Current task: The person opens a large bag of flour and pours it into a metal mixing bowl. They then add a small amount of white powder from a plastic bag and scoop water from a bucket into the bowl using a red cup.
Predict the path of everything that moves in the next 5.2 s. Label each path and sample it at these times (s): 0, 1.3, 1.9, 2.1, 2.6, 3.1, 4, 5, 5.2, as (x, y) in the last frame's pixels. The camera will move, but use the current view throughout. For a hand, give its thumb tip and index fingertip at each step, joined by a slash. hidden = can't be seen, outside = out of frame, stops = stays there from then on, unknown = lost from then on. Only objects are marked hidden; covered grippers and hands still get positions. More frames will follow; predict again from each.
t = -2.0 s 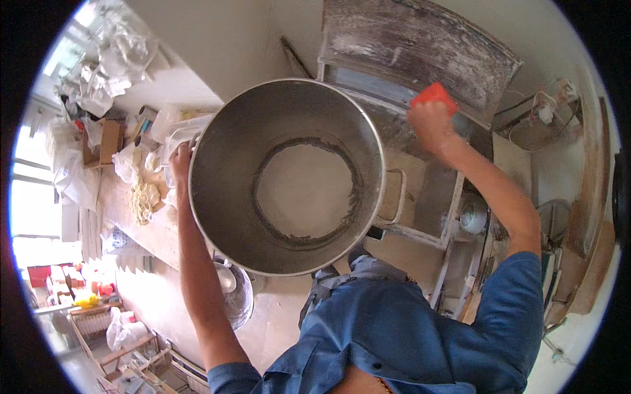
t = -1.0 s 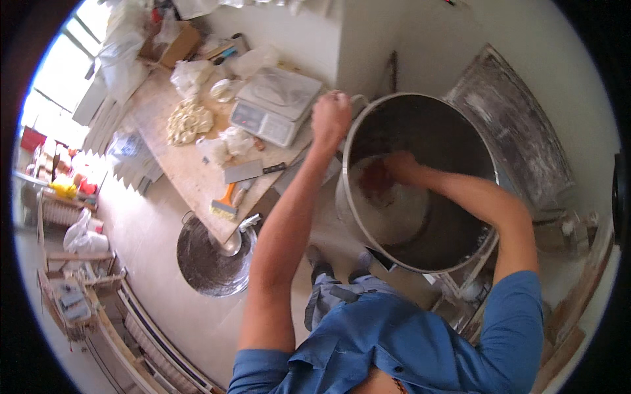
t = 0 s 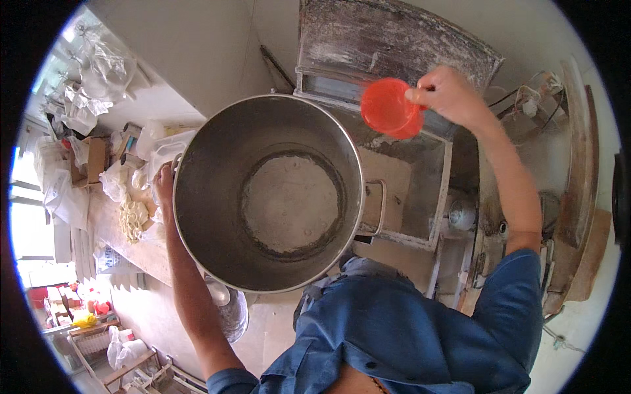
red plastic cup: (391, 108) (271, 190) (256, 178) (308, 127) (392, 134) (308, 66) (258, 200) (426, 119) (415, 98)
large steel pot with handles: (269, 193) (280, 186) (282, 185) (277, 188) (279, 187) (282, 187) (281, 187) (267, 192) (271, 191)
left hand: (166, 168)/(176, 164) (179, 156)/(191, 152) (174, 162)/(182, 157) (169, 162)/(177, 158) unknown
right hand: (408, 99)/(422, 105) (276, 194)/(279, 190) (271, 160)/(287, 168) (338, 109)/(356, 126) (396, 126)/(401, 125) (309, 122)/(317, 116) (268, 187)/(279, 188) (420, 142)/(422, 142) (412, 131)/(411, 128)

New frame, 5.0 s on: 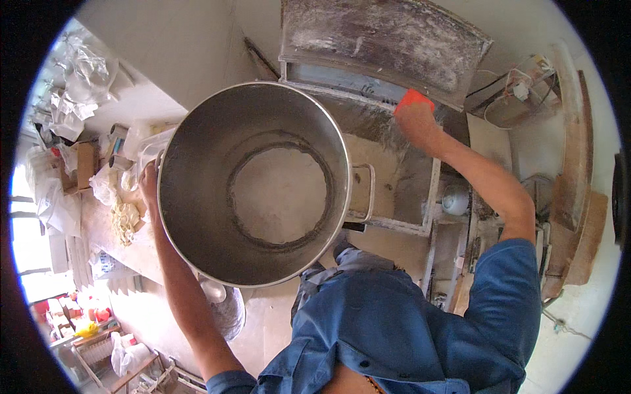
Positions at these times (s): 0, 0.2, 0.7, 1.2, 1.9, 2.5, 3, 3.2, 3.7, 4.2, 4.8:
red plastic cup: (414, 102) (402, 80) (221, 152) (248, 185) (250, 159) (373, 135) (302, 58) (227, 154) (252, 199) (233, 197) (401, 119)
large steel pot with handles: (254, 184) (258, 183) (272, 176) (264, 179) (269, 177) (249, 187) (268, 181) (269, 178) (266, 177) (269, 176) (259, 181)
left hand: (153, 162)/(164, 159) (154, 163)/(164, 158) (162, 156)/(171, 151) (163, 154)/(175, 149) (156, 161)/(166, 156) (154, 165)/(162, 162) (156, 162)/(167, 154) (160, 159)/(171, 152) (161, 157)/(173, 150) (158, 160)/(168, 153) (153, 164)/(162, 157)
right hand: (409, 126)/(411, 126) (400, 114)/(399, 111) (242, 174)/(243, 172) (254, 178)/(260, 174) (272, 144)/(294, 150) (368, 124)/(374, 121) (303, 104)/(309, 103) (240, 173)/(246, 167) (255, 196)/(256, 192) (246, 181)/(263, 184) (401, 104)/(414, 108)

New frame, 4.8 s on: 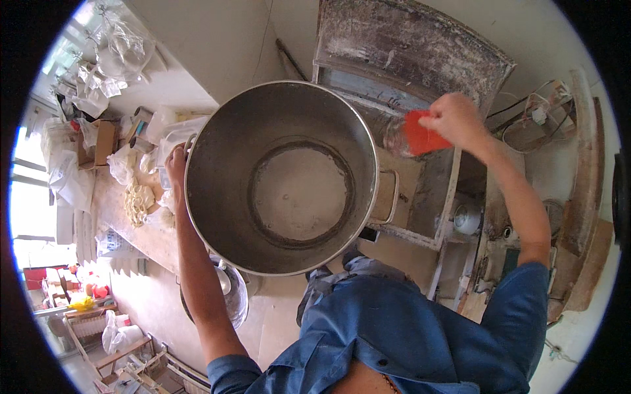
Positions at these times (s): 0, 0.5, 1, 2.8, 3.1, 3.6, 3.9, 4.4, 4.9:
red plastic cup: (426, 132) (358, 68) (283, 164) (384, 59) (259, 167) (263, 195) (262, 180) (333, 153) (419, 141)
large steel pot with handles: (282, 178) (293, 175) (294, 171) (294, 174) (293, 173) (295, 172) (295, 172) (284, 176) (274, 178)
left hand: (179, 148)/(189, 143) (186, 144)/(195, 139) (192, 141)/(204, 136) (184, 145)/(194, 140) (188, 144)/(199, 139) (189, 142)/(201, 137) (188, 144)/(200, 138) (179, 147)/(192, 143) (180, 149)/(194, 146)
right hand: (427, 118)/(438, 122) (355, 114)/(360, 114) (280, 192)/(282, 188) (386, 106)/(387, 106) (271, 180)/(272, 178) (273, 184)/(282, 185) (274, 169)/(287, 175) (362, 136)/(384, 155) (424, 132)/(440, 138)

